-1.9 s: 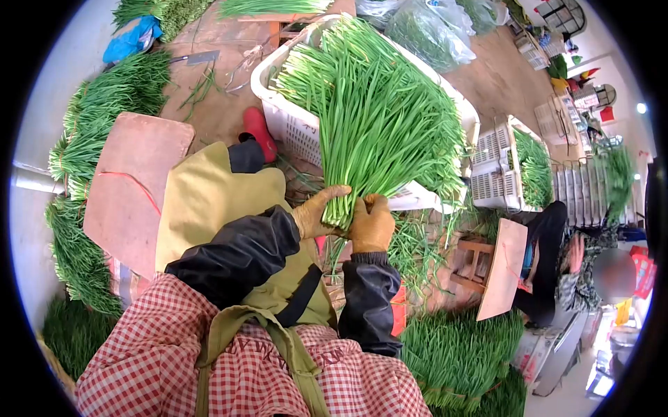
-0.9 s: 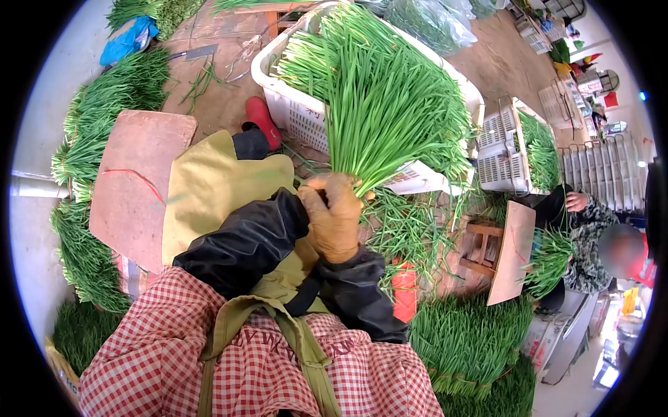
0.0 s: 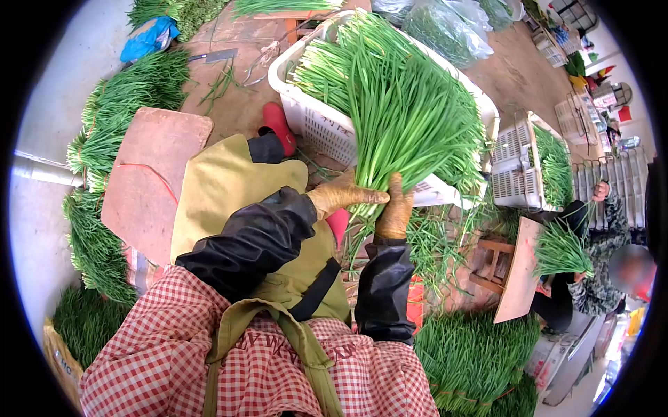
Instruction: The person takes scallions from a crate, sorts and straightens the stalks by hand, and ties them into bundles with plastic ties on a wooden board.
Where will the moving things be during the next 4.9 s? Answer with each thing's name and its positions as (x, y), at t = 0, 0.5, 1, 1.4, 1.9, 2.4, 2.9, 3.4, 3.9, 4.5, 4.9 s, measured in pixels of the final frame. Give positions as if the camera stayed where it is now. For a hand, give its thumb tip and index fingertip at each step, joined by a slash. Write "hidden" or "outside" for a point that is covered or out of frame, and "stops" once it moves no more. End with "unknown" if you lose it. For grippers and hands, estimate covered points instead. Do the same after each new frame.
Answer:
bunch of green scallions: (397, 136) (390, 140) (385, 133) (379, 128) (381, 128) (379, 125) (369, 120) (372, 128) (372, 124) (383, 131) (383, 135)
left hand: (386, 195)/(387, 174) (360, 160)/(379, 170) (368, 172)/(378, 177) (358, 169)/(369, 174) (368, 193)/(375, 186) (366, 182)/(375, 183) (359, 182)/(368, 184) (364, 188)/(371, 184) (363, 183)/(371, 182) (359, 190)/(366, 183) (366, 187)/(370, 190)
right hand: (401, 175)/(398, 162) (419, 180)/(403, 169) (394, 174)/(384, 167) (385, 172)/(381, 166) (383, 175)/(364, 180) (387, 167)/(386, 167) (355, 164)/(353, 152) (392, 161)/(394, 153) (382, 164)/(388, 167) (350, 184)/(355, 185) (399, 190)/(381, 190)

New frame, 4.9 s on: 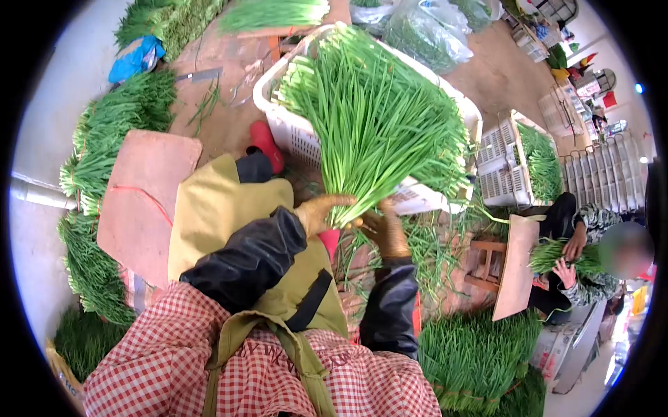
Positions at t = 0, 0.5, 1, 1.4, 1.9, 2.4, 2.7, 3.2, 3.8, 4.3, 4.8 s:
bunch of green scallions: (367, 148) (378, 139) (310, 194) (261, 231) (256, 234) (262, 237) (262, 235) (251, 238) (265, 238) (260, 234) (266, 245)
left hand: (354, 201)/(358, 202) (341, 229)/(342, 218) (238, 279)/(248, 268) (187, 302)/(199, 274) (186, 304)/(197, 274) (184, 301)/(198, 277) (185, 300)/(198, 271) (187, 298)/(201, 274) (179, 206)/(205, 186) (177, 245)/(199, 230) (188, 257)/(204, 238)
right hand: (386, 201)/(369, 201) (344, 195)/(347, 180) (354, 223)/(345, 200) (434, 242)/(426, 238) (379, 166)/(362, 165) (446, 169)/(428, 169) (477, 181)/(478, 170) (448, 232)/(451, 224) (429, 248)/(433, 247) (319, 280)/(321, 267) (391, 246)/(390, 240)

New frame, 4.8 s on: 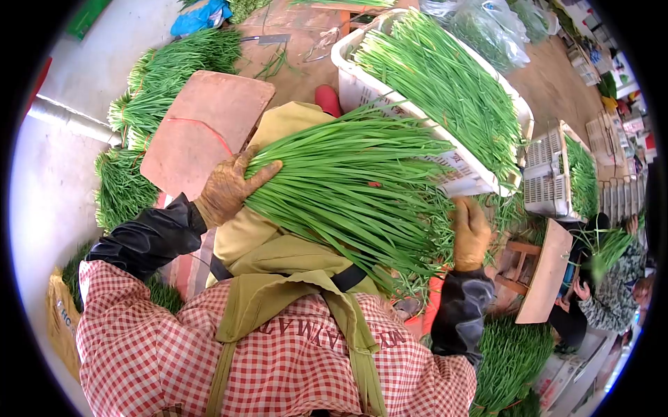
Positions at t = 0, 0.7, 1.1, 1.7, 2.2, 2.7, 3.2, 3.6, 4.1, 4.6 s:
bunch of green scallions: (339, 182) (333, 177) (335, 181) (305, 158) (258, 161) (125, 190) (168, 159) (172, 148) (184, 156) (183, 156)
left hand: (252, 184)/(278, 164) (257, 192)/(271, 161) (260, 179)/(289, 159) (236, 161)/(223, 119) (256, 190)/(248, 126) (124, 164)/(102, 115) (187, 149)/(176, 115) (186, 145)/(174, 119) (188, 153)/(181, 121) (195, 160)/(175, 123)
right hand: (458, 204)/(457, 200) (464, 169)/(461, 172) (471, 159)/(485, 148) (276, 187)/(268, 119) (254, 160)/(252, 101) (103, 134)/(114, 122) (183, 133)/(191, 132) (417, 214)/(409, 215) (346, 182)/(353, 176) (446, 251)/(449, 247)

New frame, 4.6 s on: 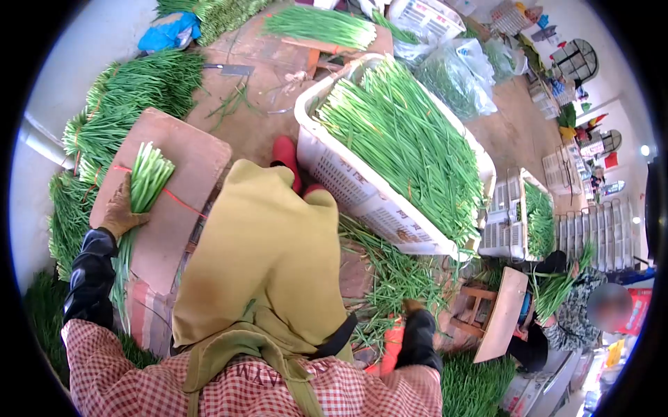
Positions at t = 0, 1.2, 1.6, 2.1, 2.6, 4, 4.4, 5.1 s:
bunch of green scallions: hidden hidden (425, 104) (434, 98) (461, 111) (429, 299) (399, 348) (377, 292)
left hand: (145, 219)/(125, 172) (369, 116)/(372, 89) (361, 119)/(364, 96) (361, 121)/(362, 98) (398, 83)/(394, 80) (447, 277)/(447, 261) (405, 318)/(404, 335) (402, 282)/(390, 301)
right hand: (397, 307)/(400, 302) (409, 118)/(432, 96) (429, 102)/(431, 102) (434, 110)/(437, 108) (452, 126)/(455, 121) (405, 338)/(394, 320) (395, 339)/(382, 345) (375, 299)/(379, 301)

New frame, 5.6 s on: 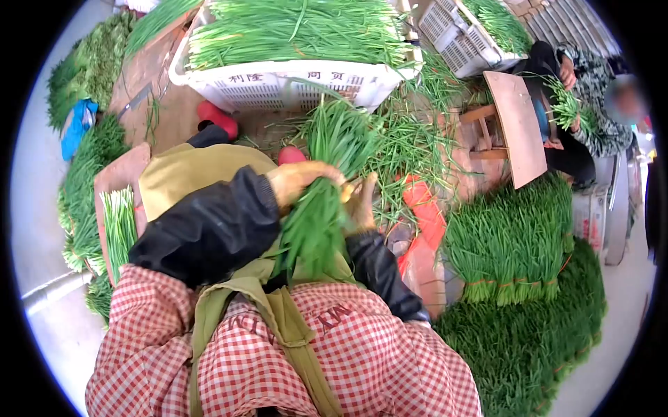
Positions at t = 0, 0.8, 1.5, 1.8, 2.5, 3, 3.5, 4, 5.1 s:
bunch of green scallions: (326, 177) (230, 195) (224, 196) (230, 196) (247, 181) (240, 179) (260, 173) (249, 184) (238, 181)
left hand: (339, 178)/(346, 183) (178, 234)/(200, 183) (183, 246)/(181, 209) (206, 252)/(199, 218) (205, 243)/(208, 212) (200, 242)/(196, 211) (208, 239)/(203, 213) (186, 228)/(199, 208) (205, 249)/(189, 198)
right hand: (362, 186)/(345, 171) (406, 165)/(390, 166) (410, 160)/(403, 164) (317, 170)/(325, 130) (424, 97)/(429, 94) (319, 106)/(324, 90) (308, 77)/(300, 82) (380, 86)/(367, 92) (326, 174)/(315, 197)

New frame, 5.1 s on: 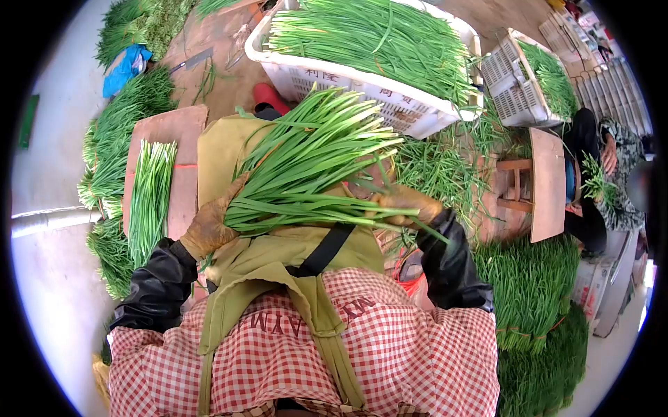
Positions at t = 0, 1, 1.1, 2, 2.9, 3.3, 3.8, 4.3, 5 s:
bunch of green scallions: (303, 172) (293, 178) (290, 178) (293, 197) (300, 183) (284, 181) (283, 194) (288, 172) (290, 164)
left hand: (250, 227)/(249, 174) (236, 229)/(249, 203) (237, 229)/(249, 202) (234, 231)/(254, 219) (237, 227)/(249, 205) (243, 222)/(244, 184) (260, 224)/(252, 181) (251, 218)/(247, 176) (252, 215)/(247, 177)
right hand: (391, 191)/(369, 207) (401, 208)/(395, 205) (430, 185)/(430, 184) (451, 133)/(441, 132) (414, 50)/(414, 51) (376, 144)/(378, 146) (242, 156)/(242, 161) (413, 139)/(402, 140) (389, 154)/(376, 158)

